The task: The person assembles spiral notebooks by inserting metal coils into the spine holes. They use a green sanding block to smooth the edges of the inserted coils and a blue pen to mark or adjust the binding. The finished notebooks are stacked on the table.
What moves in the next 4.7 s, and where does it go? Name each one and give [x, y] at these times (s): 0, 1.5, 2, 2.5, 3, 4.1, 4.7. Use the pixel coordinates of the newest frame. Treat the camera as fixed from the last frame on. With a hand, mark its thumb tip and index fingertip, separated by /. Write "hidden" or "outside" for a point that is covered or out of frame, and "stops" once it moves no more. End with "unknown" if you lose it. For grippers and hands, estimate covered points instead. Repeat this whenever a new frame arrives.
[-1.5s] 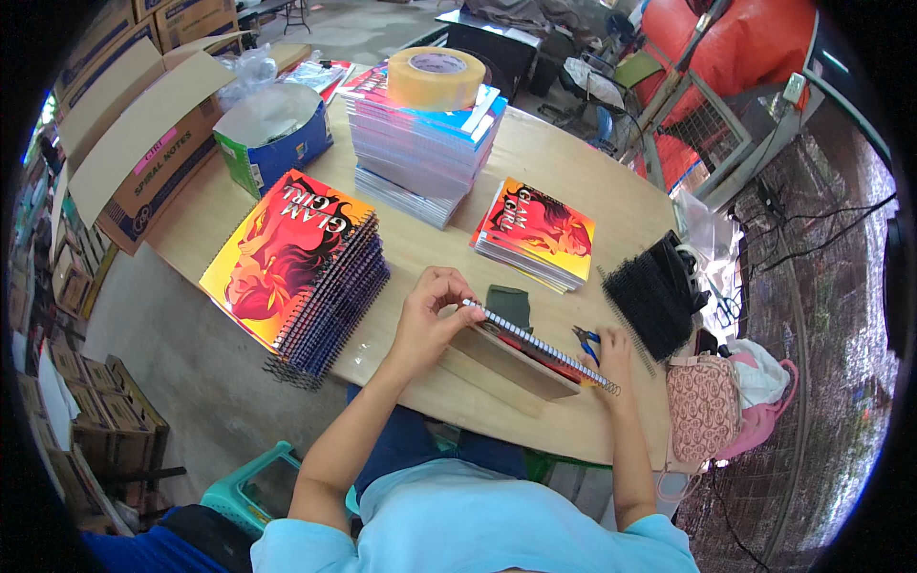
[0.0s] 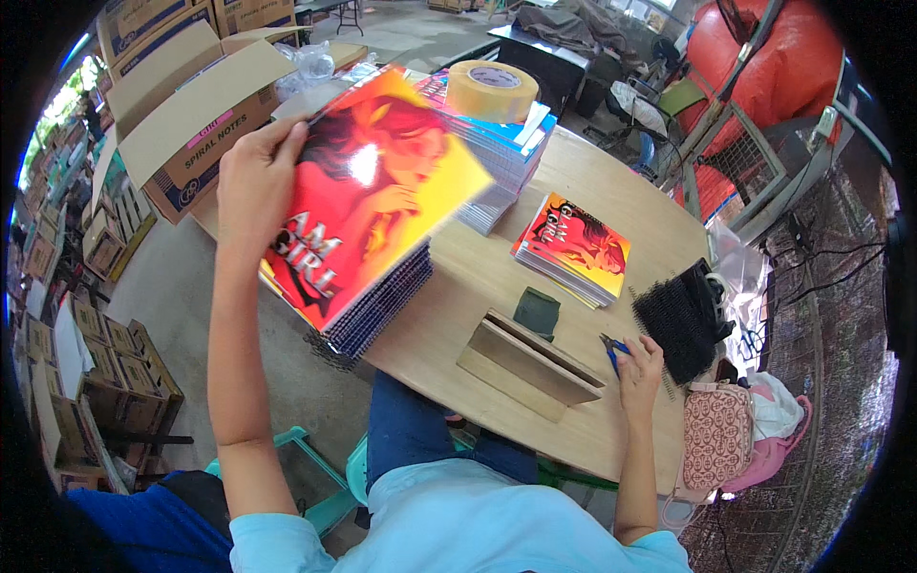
red and yellow Glam Girl notebook: [375, 193] [335, 238] stops
red and yellow Glam Girl notebook: [576, 245] [524, 290] [562, 356] [560, 344] [541, 340] [539, 347] [529, 338]
dark green sanding block: [537, 312] [537, 312] [537, 312] [537, 312] [537, 312] [537, 312] [647, 344]
blue-handled pliers: [616, 351] hidden [643, 350] stops
brown cardboard stand: [527, 368] [527, 368] [553, 373] [545, 363] stops
black metal spiral coil: hidden hidden hidden [644, 327] [651, 377] [630, 394] [631, 412]
left hand: [299, 125]/[300, 117] [454, 287]/[457, 242] [512, 357]/[502, 304] [599, 385]/[618, 349] [609, 375]/[609, 370] [613, 398]/[617, 386] [600, 392]/[610, 375]
right hand: [616, 358]/[628, 341] [581, 324]/[592, 306] [604, 390]/[610, 359] [641, 335]/[645, 326] [637, 376]/[643, 366] [624, 327]/[623, 293] [653, 342]/[630, 332]

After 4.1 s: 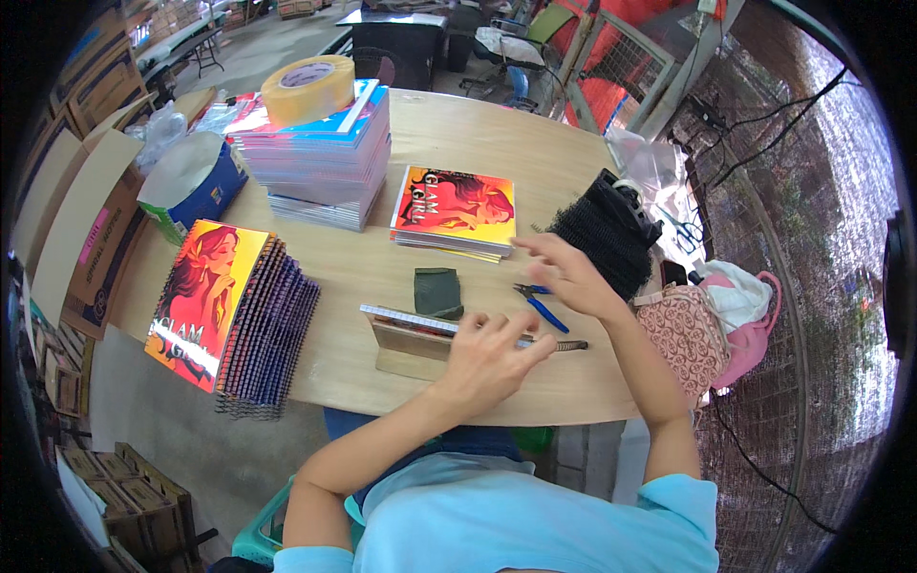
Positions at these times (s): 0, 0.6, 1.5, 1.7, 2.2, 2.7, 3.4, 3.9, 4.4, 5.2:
red and yellow Glam Girl notebook: [437, 331] [424, 325] [438, 329] [436, 326] [453, 325] stops
dark green sanding block: [437, 292] [555, 285] [556, 317] [553, 316] [498, 295] [499, 291] [426, 290] [422, 271] [430, 273] [430, 273]
blue-handled pliers: [537, 301] [537, 301] [537, 301] [537, 301] [537, 301] [537, 301] [537, 301] [537, 301] [512, 260] [478, 253]
black metal spiral coil: [556, 345] [564, 362] [568, 359] [541, 342] [536, 330] [506, 331] [476, 319] stops
left hand: [539, 355]/[538, 341] [523, 353]/[526, 332] [502, 342]/[497, 331] [500, 340]/[494, 319] [455, 327]/[413, 306] [456, 330]/[417, 297] [400, 308]/[386, 281] [403, 310]/[372, 264] [406, 303]/[391, 269] [404, 298]/[392, 285]
right hand: [525, 275]/[514, 240] [563, 281]/[536, 278] [556, 320]/[525, 313] [564, 311]/[527, 311] [503, 303]/[493, 291] [490, 301]/[466, 297] [442, 293]/[434, 278] [437, 278]/[424, 257] [517, 276]/[523, 240] [483, 259]/[481, 250]

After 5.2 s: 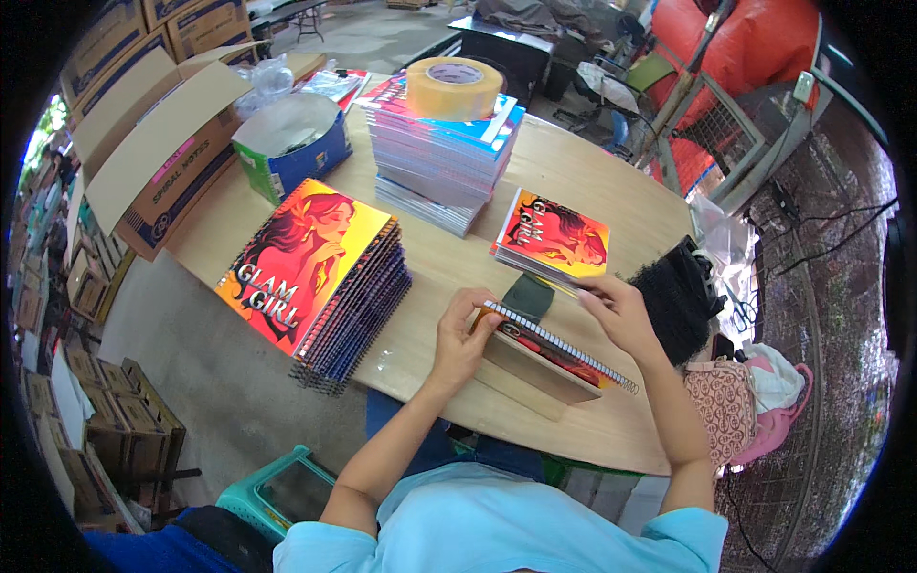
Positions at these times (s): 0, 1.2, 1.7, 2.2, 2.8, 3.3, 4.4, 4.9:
red and yellow Glam Girl notebook: [547, 350] [307, 262] stops
red and yellow Glam Girl notebook: [555, 235] [555, 235] [558, 225] [486, 293] [528, 325] [561, 349] [541, 350] [542, 344]
blue-handled pliers: [590, 291] [620, 343] stops
black metal spiral coil: hidden hidden hidden hidden hidden hidden [629, 332] [642, 374]
left hand: [501, 313]/[493, 298] [538, 287]/[527, 238] [520, 224]/[508, 209] [435, 294]/[429, 256] [462, 321]/[461, 296] [511, 377]/[459, 295] [598, 387]/[606, 380] [598, 379]/[607, 371]
right hand: [580, 295]/[577, 286] [570, 396]/[585, 362] [604, 355]/[630, 318] [542, 321]/[543, 305] [573, 359]/[577, 341] [635, 321]/[648, 313] [612, 337]/[616, 327] [624, 380]/[625, 368]

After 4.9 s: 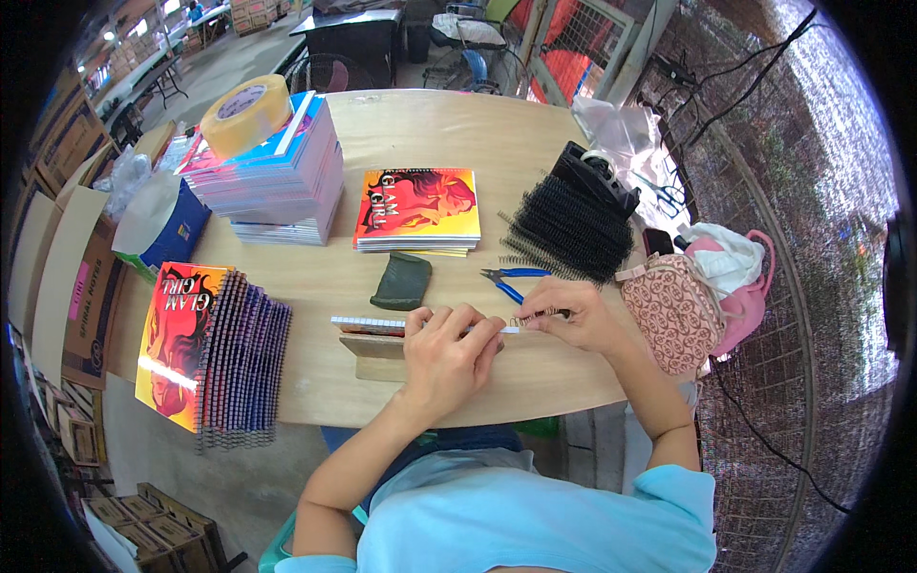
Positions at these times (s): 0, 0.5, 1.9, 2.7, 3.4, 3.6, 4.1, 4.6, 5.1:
red and yellow Glam Girl notebook: [413, 328] [413, 326] [415, 334] [427, 337] [436, 336] [428, 332] [433, 328] [440, 327] [441, 326]
dark green sanding block: [401, 282] [401, 282] [526, 322] [480, 308] [446, 300] [444, 302] [399, 287] [395, 295] [395, 295]
blue-handled pliers: [509, 281] [509, 281] [509, 281] [509, 281] [509, 281] [509, 281] [509, 281] [509, 281] [368, 258]
black metal spiral coil: [547, 315] [531, 327] [535, 351] [519, 348] [468, 329] [457, 330] [442, 322] [445, 322] [437, 324]
left hand: [494, 339]/[498, 329] [495, 336]/[498, 323] [467, 342]/[456, 330] [418, 331]/[389, 311] [410, 328]/[377, 295] [366, 326]/[350, 304] [362, 326]/[325, 284] [372, 324]/[356, 297] [372, 319]/[349, 276]
right hand: [529, 328]/[523, 315] [521, 334]/[517, 321] [566, 302]/[525, 306] [492, 328]/[467, 312] [462, 287]/[435, 282] [446, 301]/[424, 289] [406, 301]/[393, 291] [506, 293]/[509, 266] [390, 295]/[368, 284]

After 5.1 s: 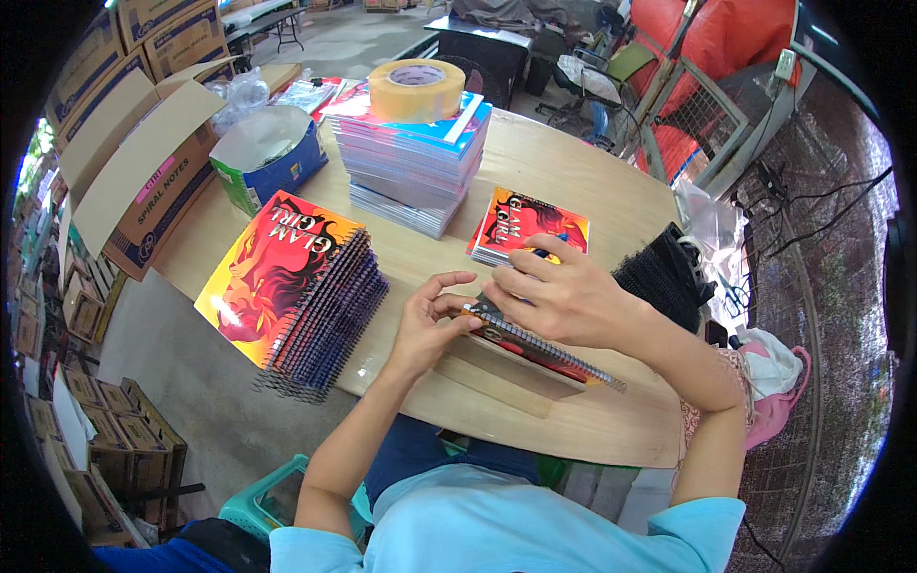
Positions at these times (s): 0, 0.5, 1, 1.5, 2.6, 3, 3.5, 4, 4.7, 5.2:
red and yellow Glam Girl notebook: [534, 350] [539, 348] [353, 225] [289, 273] [275, 277] stops
red and yellow Glam Girl notebook: [536, 226] [536, 226] [536, 226] [536, 226] [477, 288] [500, 312] [536, 349] [509, 339] stops
blue-handled pliers: [519, 269] [552, 299] [602, 354] [611, 358] stops
black metal spiral coil: [545, 347] [548, 341] [259, 287] hidden hidden hidden hidden hidden hidden hidden
black metal spiral coil: hidden hidden hidden hidden hidden hidden [620, 320] [633, 361] [607, 365] [633, 396]
left hand: [480, 323]/[469, 277] [484, 320]/[468, 270] [258, 185]/[263, 169] [233, 249]/[226, 234] [416, 291]/[408, 257] [439, 316]/[436, 291] [481, 365]/[446, 297] [579, 372]/[588, 362] [581, 367]/[586, 356] [592, 389]/[595, 377]
right hand: [520, 308]/[506, 291] [532, 312]/[531, 304] [602, 353]/[612, 337] [556, 384]/[561, 349] [534, 319]/[541, 292] [544, 345]/[550, 328] [613, 334]/[604, 316] [617, 365]/[617, 350] [599, 375]/[606, 358] [562, 314]/[554, 282]

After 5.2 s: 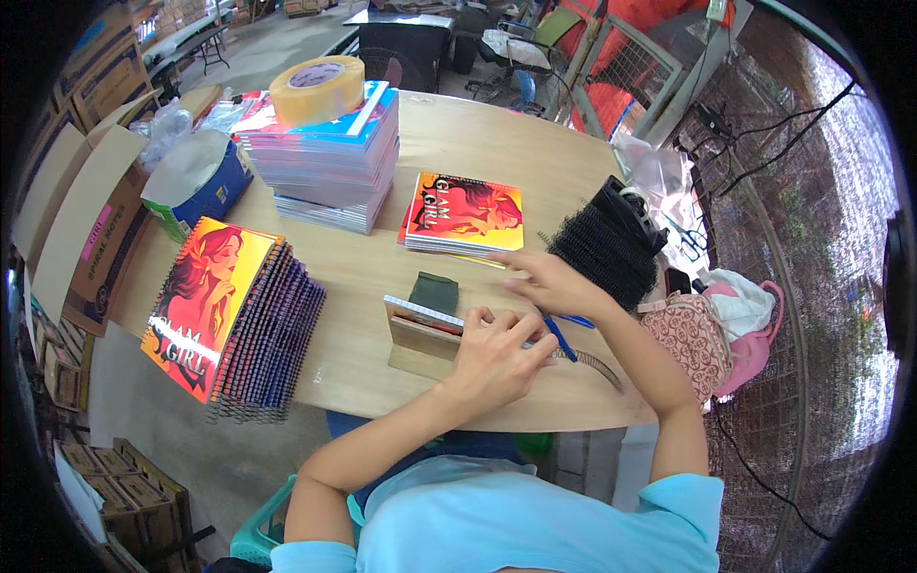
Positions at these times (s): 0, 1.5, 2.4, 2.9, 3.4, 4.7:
red and yellow Glam Girl notebook: [451, 325] [478, 333] [486, 331] [472, 327] stops
dark green sanding block: [434, 294] [522, 303] [480, 294] [488, 285] [432, 283] hidden
blue-handled pliers: [562, 329] [562, 329] [562, 329] [562, 329] [562, 329] [421, 239]
black metal spiral coil: [590, 361] [555, 342] [514, 332] [490, 326] [476, 322] [475, 323]
left hand: [545, 361]/[545, 348] [455, 327]/[432, 302] [454, 329]/[431, 288] [414, 316]/[389, 277] [403, 308]/[370, 260] [422, 309]/[411, 288]
right hand: [501, 288]/[488, 257] [549, 302]/[518, 309] [509, 302]/[483, 302] [467, 291]/[457, 291] [443, 283]/[424, 283] [431, 280]/[416, 272]

